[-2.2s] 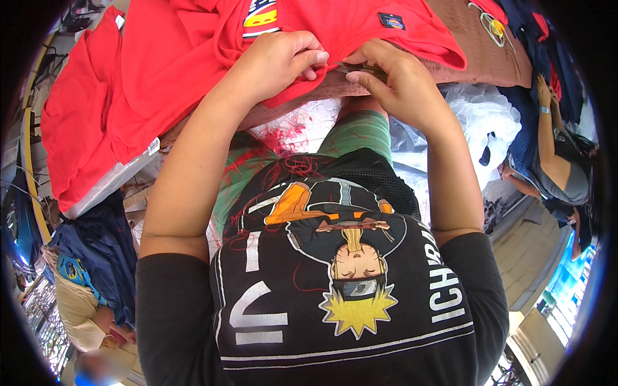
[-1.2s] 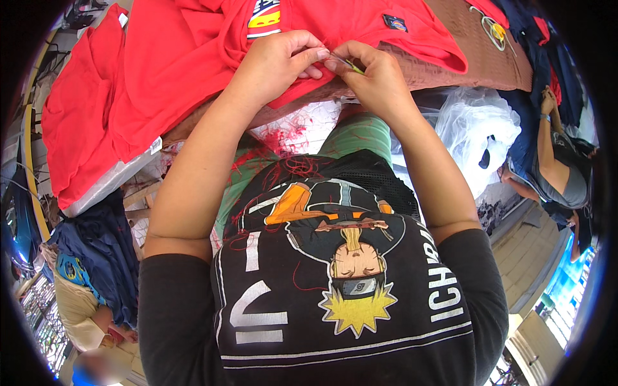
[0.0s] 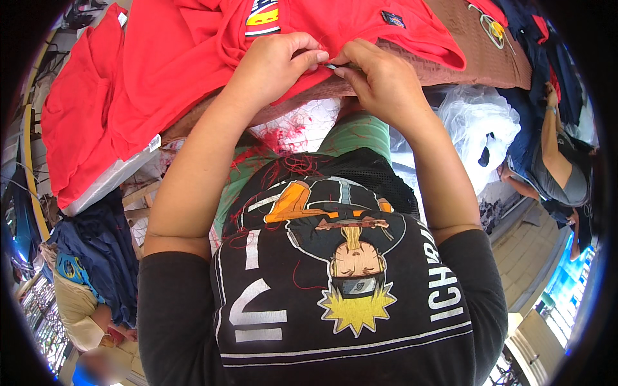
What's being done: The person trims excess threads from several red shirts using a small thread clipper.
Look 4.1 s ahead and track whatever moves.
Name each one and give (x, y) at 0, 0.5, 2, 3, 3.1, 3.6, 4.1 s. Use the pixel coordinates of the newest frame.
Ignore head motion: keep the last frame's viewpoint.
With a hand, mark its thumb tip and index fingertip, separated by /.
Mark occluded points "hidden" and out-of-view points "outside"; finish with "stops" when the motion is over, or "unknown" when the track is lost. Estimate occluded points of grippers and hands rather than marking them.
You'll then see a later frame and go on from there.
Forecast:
small thread clipper: (340, 68) (360, 52) (350, 68) (343, 64) (339, 65) (373, 51) (336, 81)
red shirt with logo: (241, 37) (231, 26) (240, 41) (229, 34) (229, 34) (273, 48) (233, 35)
left hand: (327, 56)/(324, 57) (319, 45)/(313, 34) (309, 60)/(311, 57) (306, 48)/(309, 44) (307, 48)/(309, 44) (230, 32)/(248, 58) (291, 66)/(290, 56)
right hand: (340, 72)/(343, 60) (335, 56)/(332, 43) (341, 75)/(337, 66) (342, 70)/(336, 55) (336, 75)/(333, 60) (352, 61)/(353, 40) (331, 89)/(330, 72)

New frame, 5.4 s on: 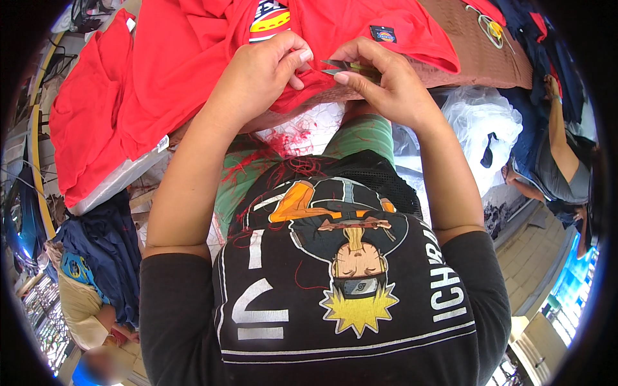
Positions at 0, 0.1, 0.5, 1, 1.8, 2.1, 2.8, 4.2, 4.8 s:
small thread clipper: (348, 68) (347, 67) (336, 70) (336, 77) (331, 66) (327, 67) (344, 71) (360, 28) (424, 61)
red shirt with logo: (237, 41) (236, 41) (230, 40) (224, 43) (228, 41) (228, 42) (224, 35) (228, 7) (236, 13)
left hand: (307, 55)/(306, 56) (307, 54)/(306, 55) (304, 51)/(304, 59) (290, 63)/(297, 50) (306, 56)/(309, 56) (312, 57)/(312, 58) (285, 81)/(304, 51) (279, 29)/(297, 19) (314, 87)/(327, 63)
right hand: (337, 78)/(339, 61) (338, 75)/(340, 61) (335, 77)/(335, 63) (319, 86)/(323, 73) (329, 75)/(334, 63) (322, 76)/(328, 63) (323, 80)/(327, 46) (350, 39)/(351, 17) (409, 67)/(420, 43)

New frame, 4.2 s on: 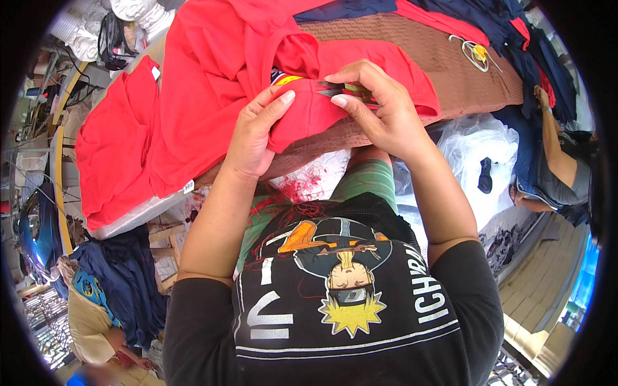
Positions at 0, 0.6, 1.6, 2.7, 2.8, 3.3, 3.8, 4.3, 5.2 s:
small thread clipper: (343, 91) (409, 104) (421, 98) (399, 135) (397, 134) (400, 124) (385, 124) (399, 109) (394, 122)
red shirt with logo: (241, 82) (248, 83) (287, 67) (296, 86) (297, 86) (297, 87) (294, 87) (291, 90) (302, 80)
left hand: (282, 95)/(296, 84) (309, 145)/(320, 123) (322, 100)/(324, 90) (358, 125)/(357, 113) (358, 123)/(359, 113) (364, 119)/(363, 113) (362, 111)/(358, 109) (362, 112)/(359, 109) (333, 130)/(325, 122)
right hand: (336, 101)/(335, 82) (396, 112)/(405, 88) (395, 97)/(395, 91) (378, 130)/(379, 123) (378, 129)/(379, 122) (379, 119)/(380, 112) (367, 123)/(373, 117) (379, 108)/(381, 108) (390, 129)/(394, 117)

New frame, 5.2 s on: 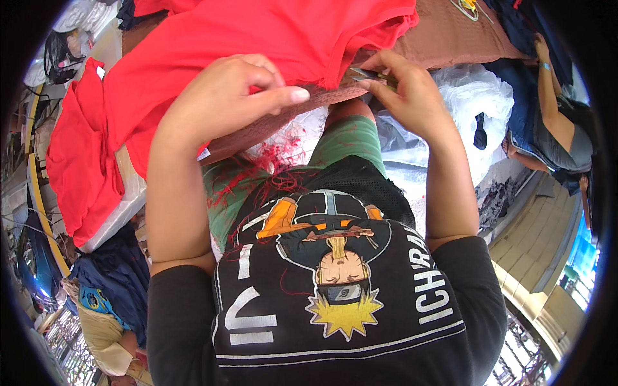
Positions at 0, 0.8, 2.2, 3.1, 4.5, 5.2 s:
small thread clipper: (370, 75) (350, 76) (341, 74) (316, 97) (409, 22) (442, 30)
red shirt with logo: (246, 41) (233, 53) (228, 55) (228, 67) (234, 69) (234, 69)
left hand: (293, 93)/(282, 84) (314, 79)/(309, 71) (280, 93)/(274, 81) (279, 112)/(282, 102) (217, 86)/(230, 38) (100, 63)/(96, 55)
right hand: (365, 84)/(369, 68) (346, 80)/(339, 69) (338, 81)/(334, 67) (319, 103)/(311, 90) (395, 30)/(398, 11) (431, 29)/(439, 19)

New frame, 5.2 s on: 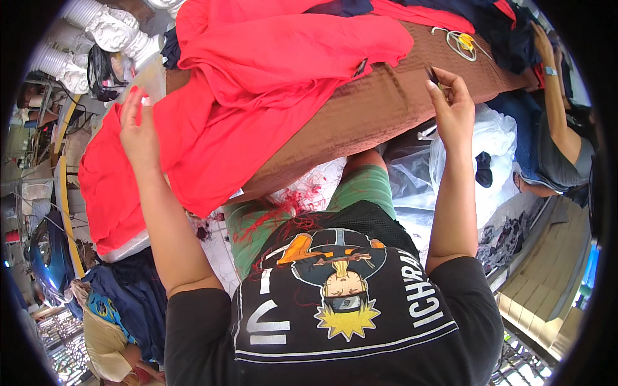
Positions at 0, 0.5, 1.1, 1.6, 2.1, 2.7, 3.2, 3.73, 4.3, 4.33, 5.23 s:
small thread clipper: (436, 80) (413, 35) (420, 70) (428, 105) (396, 59) hidden hidden (344, 52) (353, 84) (352, 84) (394, 62)
red shirt with logo: (266, 92) (271, 81) (264, 94) (271, 98) (227, 87) (148, 128) (50, 230) (116, 169) stops
red shirt with white tag: (246, 10) (246, 10) (246, 10) (246, 10) (246, 10) (246, 10) (246, 10) (246, 10) outside outside (292, 77)
left hand: (148, 98)/(144, 89) (231, 52)/(237, 54) (198, 129)/(202, 117) (210, 173)/(212, 153) (124, 100)/(158, 84) (19, 168)/(28, 140) unknown
right hand: (426, 81)/(433, 70) (398, 34)/(397, 37) (401, 69)/(401, 68) (410, 115)/(416, 116) (378, 27)/(379, 32) outside (41, 84)/(49, 74) (319, 63)/(315, 55) (346, 84)/(345, 76) (345, 83)/(344, 76) (372, 59)/(383, 50)

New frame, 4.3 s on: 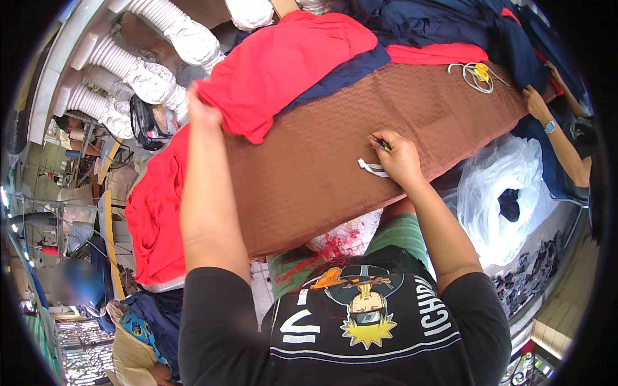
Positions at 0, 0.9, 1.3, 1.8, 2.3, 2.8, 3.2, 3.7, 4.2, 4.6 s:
small thread clipper: (382, 144) (419, 115) (421, 141) (339, 176) (371, 258) (414, 219) (461, 166) (451, 174) (451, 180) (439, 187)
red shirt with white tag: (280, 66) (328, 141) (322, 142) (311, 134) (303, 176) (242, 168) (353, 145) (330, 153) (332, 145) (325, 158)
left hand: (196, 76)/(209, 71) (280, 157)/(271, 149) (263, 161)/(274, 159) (271, 157)/(293, 159) (209, 115)/(227, 104) (88, 90)/(100, 72) (337, 42)/(332, 31) (368, 204)/(374, 189) (274, 156)/(278, 147) (289, 169)/(287, 157)
right hand: (376, 143)/(375, 136) (399, 116)/(409, 104) (396, 138)/(401, 123) (323, 185)/(328, 175) (341, 256)/(334, 248) (344, 220)/(346, 188) (447, 157)/(447, 159) (430, 175)/(432, 173) (433, 176)/(436, 166) (420, 190)/(421, 180)

